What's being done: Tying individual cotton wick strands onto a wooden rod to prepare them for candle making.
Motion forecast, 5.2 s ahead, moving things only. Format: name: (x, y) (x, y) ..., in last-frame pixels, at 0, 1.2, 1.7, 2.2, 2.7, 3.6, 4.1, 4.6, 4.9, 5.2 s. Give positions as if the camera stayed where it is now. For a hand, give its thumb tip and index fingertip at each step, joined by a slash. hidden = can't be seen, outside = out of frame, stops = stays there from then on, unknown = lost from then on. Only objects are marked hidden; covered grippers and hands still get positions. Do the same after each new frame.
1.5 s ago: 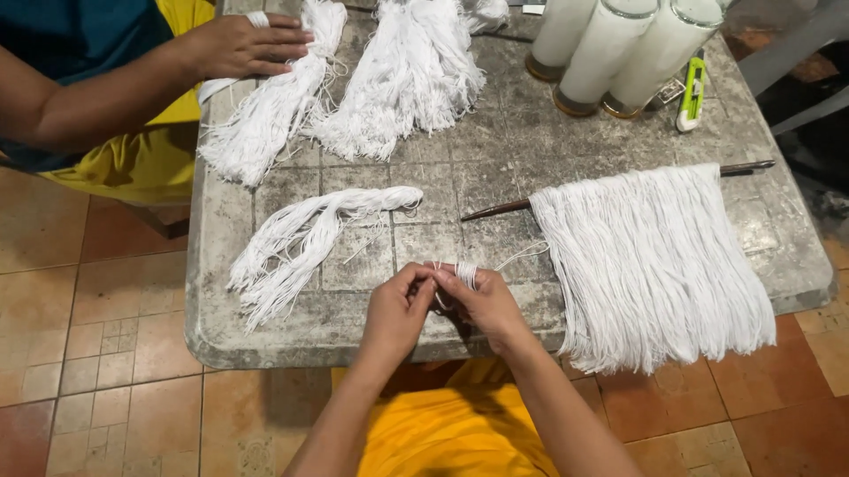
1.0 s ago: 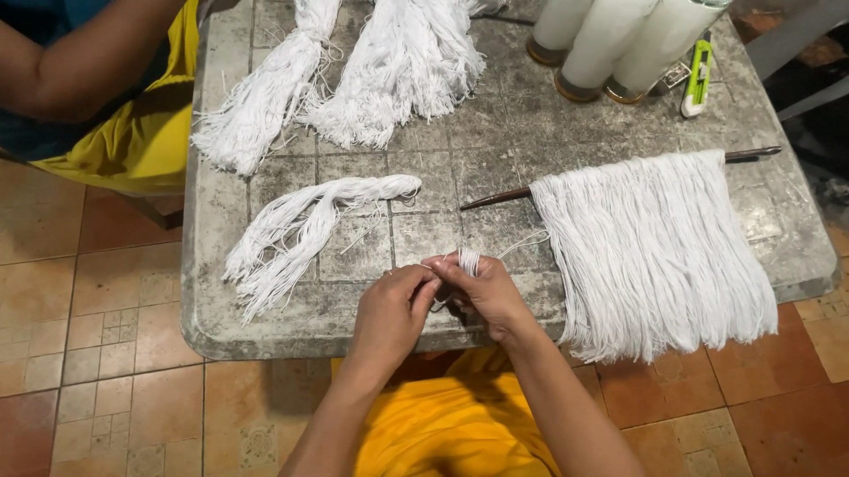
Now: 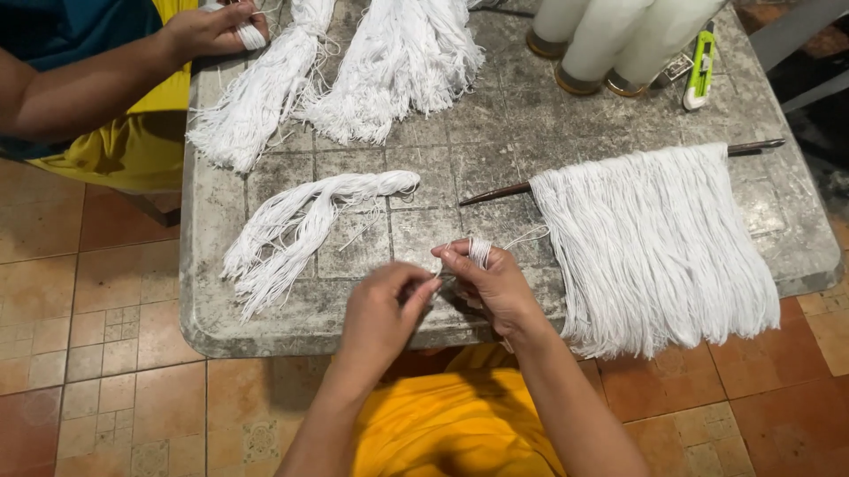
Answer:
small bunch of looped white wick strands: (479, 253) (476, 270) (482, 265) (555, 220) (488, 235) (504, 250) (497, 251) (497, 250) (494, 251) (488, 253)
left hand: (434, 287)/(431, 281) (426, 270)/(425, 274) (430, 269)/(439, 248) (381, 256)/(383, 255) (440, 284)/(448, 283) (467, 263)/(458, 259) (455, 260)/(452, 248) (461, 264)/(464, 249) (458, 262)/(457, 254) (445, 262)/(437, 253)
right hand: (438, 253)/(438, 257) (436, 278)/(437, 268) (439, 272)/(446, 268) (528, 226)/(533, 216) (436, 251)/(431, 247) (454, 260)/(462, 253) (465, 262)/(468, 260) (474, 260)/(471, 261) (477, 254)/(467, 261) (469, 255)/(460, 266)

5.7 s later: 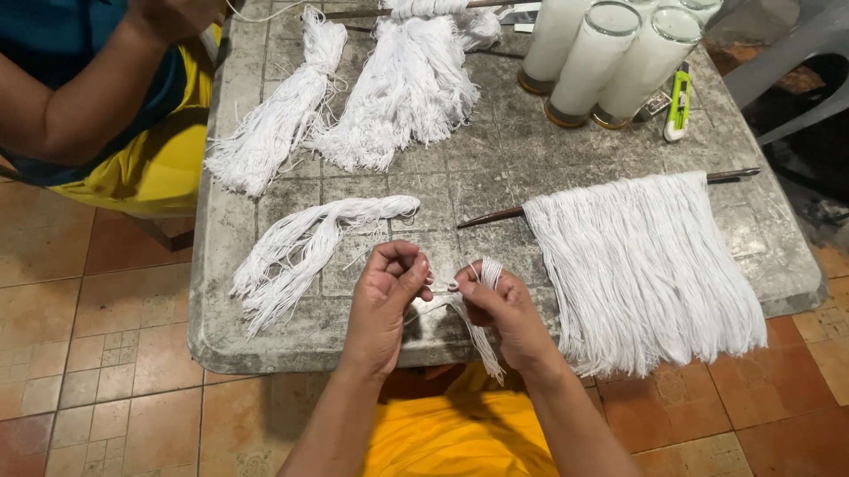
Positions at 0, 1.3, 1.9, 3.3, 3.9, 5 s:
small bunch of looped white wick strands: (488, 276) (490, 275) (495, 274) (445, 206) (551, 375) (490, 303)
left hand: (422, 263)/(411, 249) (463, 290)/(454, 291) (471, 291)/(459, 296) (387, 217)/(388, 204) (395, 214)/(400, 205) (366, 277)/(374, 271)
right hand: (466, 284)/(462, 287) (524, 247)/(461, 223) (528, 246)/(472, 221) (410, 215)/(422, 214) (535, 420)/(531, 423) (397, 276)/(406, 274)

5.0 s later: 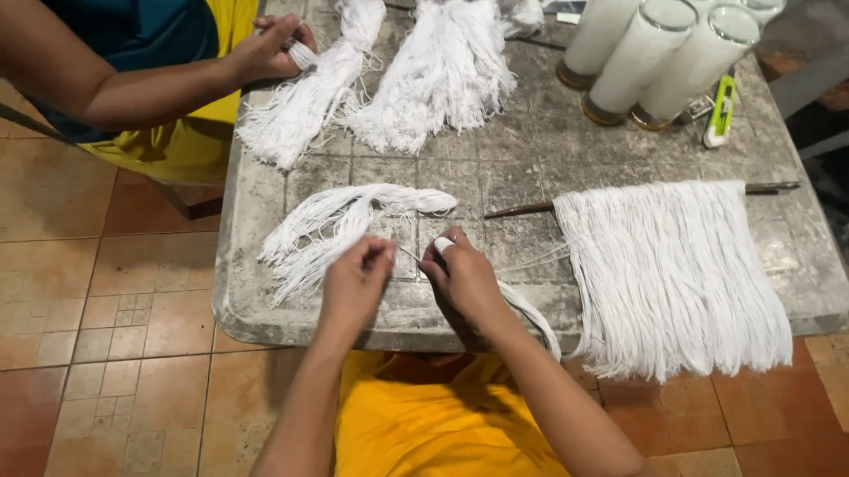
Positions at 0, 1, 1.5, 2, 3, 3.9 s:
small bunch of looped white wick strands: (511, 297) (496, 275) (509, 266) (505, 273) (598, 242) (519, 259)
left hand: (392, 260)/(400, 254) (463, 276)/(450, 235) (461, 266)/(457, 262) (460, 263)/(461, 267) (412, 255)/(414, 259) (484, 270)/(482, 277)
right hand: (420, 262)/(428, 260) (454, 291)/(455, 280) (467, 266)/(467, 264) (459, 281)/(461, 278) (564, 239)/(570, 237) (471, 266)/(467, 261)

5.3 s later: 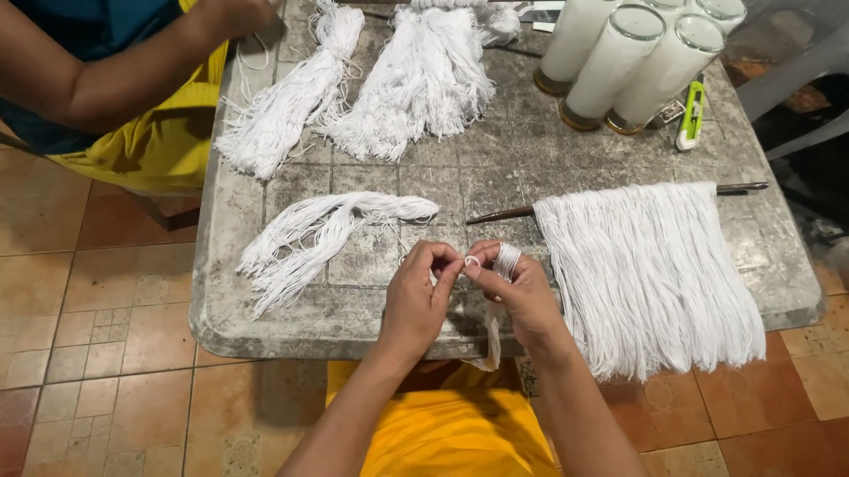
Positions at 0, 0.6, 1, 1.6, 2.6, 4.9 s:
small bunch of looped white wick strands: (505, 262) (496, 260) (493, 264) (506, 266) (536, 265) (519, 297)
left hand: (460, 262)/(456, 263) (463, 268)/(459, 265) (444, 256)/(437, 254) (442, 252)/(435, 238) (529, 270)/(519, 260) (404, 217)/(419, 205)
right hand: (464, 270)/(471, 268) (480, 263)/(472, 278) (469, 275)/(467, 272) (458, 271)/(458, 271) (564, 241)/(528, 212) (479, 319)/(493, 313)

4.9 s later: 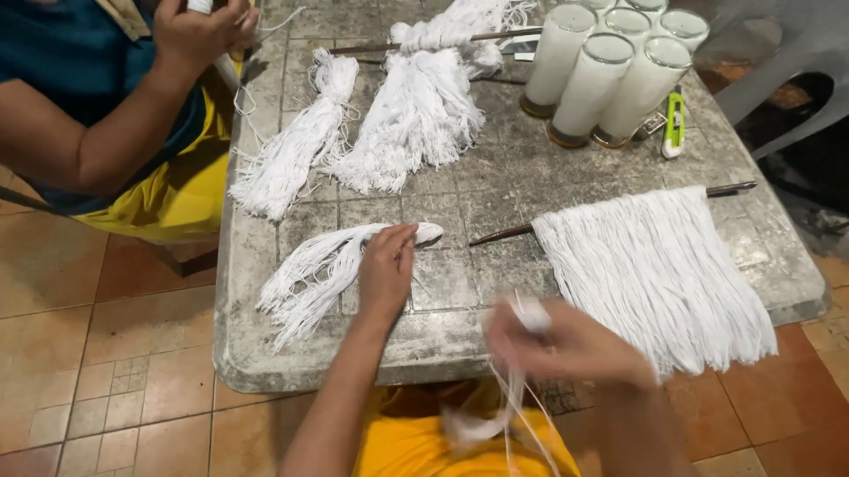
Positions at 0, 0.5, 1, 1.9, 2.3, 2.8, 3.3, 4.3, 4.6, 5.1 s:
small bunch of looped white wick strands: (528, 318) (566, 317) (590, 297) (513, 311) (534, 323) (533, 324) (531, 323) (509, 296) (503, 301) (500, 302)
left hand: (413, 249)/(426, 237) (450, 288)/(462, 273) (480, 294)/(496, 288) (451, 284)/(469, 282) (479, 291)/(483, 284) (469, 296)/(474, 291) (465, 314)/(463, 304) (477, 299)/(470, 291) (473, 295)/(467, 298) (469, 293)/(465, 296)
right hand: (492, 342)/(505, 335) (570, 269)/(573, 267) (546, 303)/(539, 300) (451, 324)/(456, 338) (480, 298)/(469, 301) (474, 294)/(463, 305) (467, 299)/(458, 308) (466, 309)/(474, 312) (459, 319)/(466, 318) (460, 324)/(465, 327)

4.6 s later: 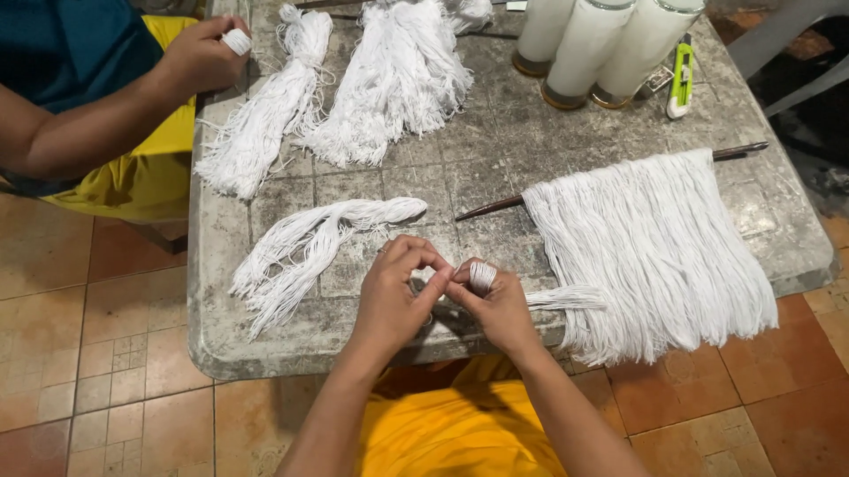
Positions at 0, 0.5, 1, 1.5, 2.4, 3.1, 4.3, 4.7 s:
small bunch of looped white wick strands: (483, 277) (480, 277) (475, 279) (559, 247) (479, 234) (431, 233) (449, 236) (460, 262)
left hand: (448, 273)/(443, 276) (444, 271)/(440, 274) (437, 259)/(439, 256) (343, 285)/(364, 299) (380, 275)/(391, 270) (374, 280)/(376, 273) (406, 267)/(408, 263) (428, 278)/(418, 284)
right hand: (436, 297)/(445, 296) (437, 303)/(443, 306) (433, 309)/(441, 313) (511, 246)/(522, 256) (444, 288)/(455, 266) (404, 259)/(406, 252) (430, 255)/(433, 251) (410, 291)/(413, 287)

